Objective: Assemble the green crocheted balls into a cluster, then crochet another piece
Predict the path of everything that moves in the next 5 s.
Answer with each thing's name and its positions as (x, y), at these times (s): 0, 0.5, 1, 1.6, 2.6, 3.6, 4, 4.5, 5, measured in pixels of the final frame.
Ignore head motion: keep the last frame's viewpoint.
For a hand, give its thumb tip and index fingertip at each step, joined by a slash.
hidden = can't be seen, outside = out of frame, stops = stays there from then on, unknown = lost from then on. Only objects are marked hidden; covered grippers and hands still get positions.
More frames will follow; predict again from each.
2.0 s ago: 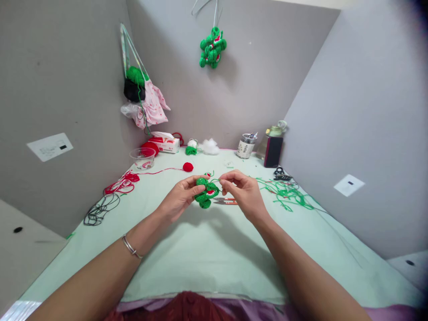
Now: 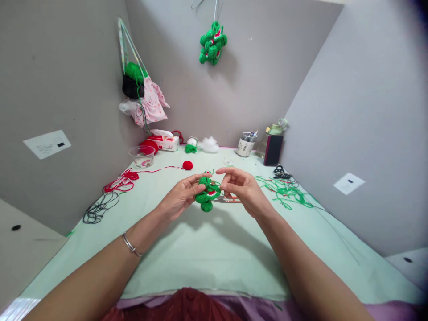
green crocheted ball cluster: (207, 193) (209, 198) (208, 195) (208, 204) (213, 209) (201, 198) (200, 196) (200, 196) (204, 195)
metal yarn needle: hidden (217, 182) (215, 182) hidden hidden (226, 174) (211, 181) (211, 182) (210, 185)
left hand: (207, 185)/(212, 176) (211, 188)/(213, 183) (210, 188)/(209, 179) (214, 194)/(216, 188) (218, 199)/(222, 200) (205, 181)/(209, 182) (202, 177)/(208, 181) (204, 180)/(207, 178) (207, 182)/(207, 177)
right hand: (221, 186)/(217, 175) (218, 187)/(214, 178) (215, 186)/(214, 181) (213, 189)/(210, 190) (225, 174)/(222, 179) (229, 174)/(226, 176) (216, 186)/(213, 190) (215, 188)/(212, 193) (212, 186)/(210, 189)

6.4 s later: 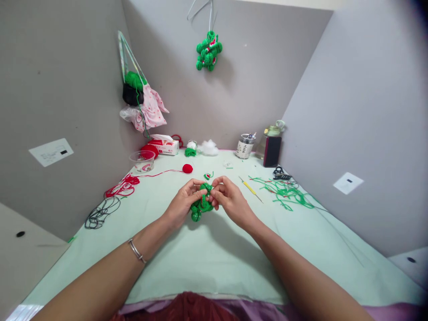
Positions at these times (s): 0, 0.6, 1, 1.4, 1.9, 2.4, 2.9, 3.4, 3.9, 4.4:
green crocheted ball cluster: (202, 202) (206, 209) (207, 211) (202, 196) (202, 195) (204, 199) (204, 196) (205, 199) (204, 207) (205, 209)
metal yarn needle: hidden (228, 176) (237, 166) (218, 179) (212, 187) (212, 187) (211, 184) (217, 179) (223, 174) (230, 169)
left hand: (208, 189)/(206, 187) (215, 194)/(216, 194) (218, 198)/(219, 197) (205, 184)/(207, 177) (205, 184)/(207, 176) (207, 187)/(210, 179) (207, 187)/(207, 179) (209, 189)/(206, 184) (214, 198)/(213, 193) (214, 199)/(216, 192)
right hand: (212, 190)/(213, 189) (225, 175)/(226, 180) (237, 167)/(242, 179) (221, 181)/(219, 184) (219, 188)/(214, 193) (215, 189)/(214, 193) (216, 187)/(211, 188) (211, 187)/(212, 191) (214, 189)/(213, 193) (232, 171)/(233, 176)

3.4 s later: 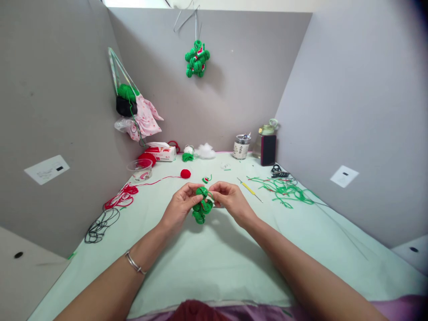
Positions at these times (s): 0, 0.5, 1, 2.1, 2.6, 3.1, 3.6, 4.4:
green crocheted ball cluster: (202, 205) (202, 213) (203, 215) (198, 201) (200, 204) (200, 206) (198, 206) (203, 222)
metal yarn needle: (212, 184) (218, 179) (224, 173) (208, 196) (207, 193) hidden hidden (222, 182)
left hand: (205, 195)/(203, 189) (211, 203)/(211, 198) (212, 204)/(213, 197) (202, 197)/(203, 186) (202, 195)/(203, 189) (205, 197)/(201, 191) (207, 200)/(204, 194) (216, 212)/(215, 210)
right hand: (207, 193)/(209, 196) (211, 194)/(210, 198) (226, 175)/(228, 179) (214, 195)/(209, 200) (208, 195)/(207, 199) (211, 195)/(210, 199) (209, 199)/(209, 196) (219, 181)/(223, 185)

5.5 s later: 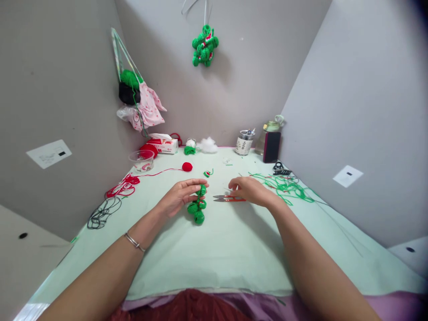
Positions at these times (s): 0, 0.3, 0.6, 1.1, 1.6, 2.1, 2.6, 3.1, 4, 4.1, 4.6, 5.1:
green crocheted ball cluster: (197, 206) (197, 201) (197, 201) (200, 203) (199, 211) (190, 208) (183, 191) stops
orange thread snips: (230, 198) (224, 191) (215, 183) (210, 188) (218, 198) stops
small red, white and green crocheted piece: (207, 174) (207, 174) (207, 174) (207, 174) (207, 174) (207, 174) (205, 173) (193, 207) (198, 197) (198, 196) hidden hidden
metal yarn needle: hidden hidden hidden hidden hidden (225, 190) hidden hidden hidden (224, 189) (212, 185) (211, 186)
left hand: (202, 187)/(208, 184) (202, 188)/(204, 176) (204, 190)/(205, 173) (207, 195)/(210, 176) (208, 204)/(215, 188) (201, 192)/(205, 182) (188, 175)/(189, 173) (201, 179)/(203, 191) (203, 182)/(209, 182) (204, 184)/(210, 182) (209, 186)/(213, 188) (204, 192)/(215, 181)
right hand: (232, 194)/(230, 191) (227, 193)/(225, 197) (220, 181)/(218, 191) (210, 186)/(213, 197) (212, 188)/(204, 179) (247, 176)/(244, 179) (214, 171)/(212, 175) (207, 180)/(206, 181) (228, 190)/(225, 193) (227, 189)/(225, 192) (215, 185)/(217, 187) (216, 188)/(212, 192)

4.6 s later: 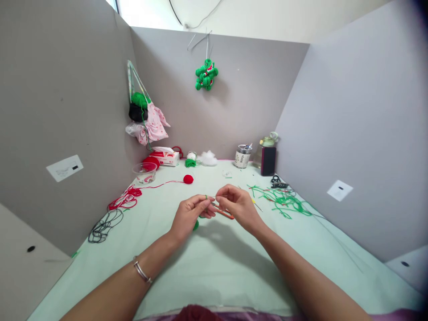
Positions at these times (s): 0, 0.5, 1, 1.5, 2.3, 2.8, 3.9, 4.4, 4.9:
left hand: (212, 199)/(215, 201) (207, 205)/(216, 194) (207, 206)/(216, 193) (208, 206)/(216, 194) (208, 206)/(218, 197) (208, 207)/(217, 196) (211, 208)/(217, 198) (211, 211)/(217, 201) unknown
right hand: (217, 199)/(219, 201) (218, 201)/(215, 205) (218, 204)/(213, 206) (217, 203)/(212, 206) (218, 205)/(214, 207) (219, 205)/(213, 207) (218, 204)/(216, 209) (218, 205)/(215, 209) (217, 208)/(216, 213)

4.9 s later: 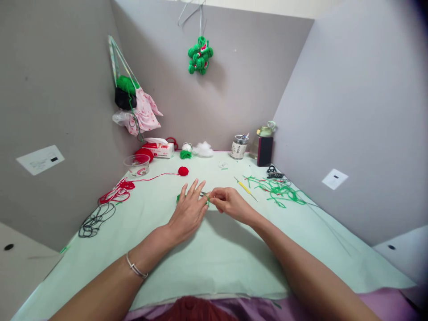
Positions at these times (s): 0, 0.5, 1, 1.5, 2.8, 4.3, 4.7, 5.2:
green crocheted ball cluster: (179, 198) (179, 198) (179, 198) (179, 198) (179, 198) (179, 198) (190, 210) (205, 211)
small red, white and green crocheted piece: hidden hidden (200, 205) (200, 208) (206, 200) (204, 217) (220, 211) (212, 210)
right hand: (212, 199)/(210, 204) (211, 197)/(210, 202) (208, 197)/(208, 201) (208, 198)/(206, 201) (213, 193)/(212, 198) (216, 186)/(216, 191) (218, 183)/(215, 178) (208, 195)/(210, 201)

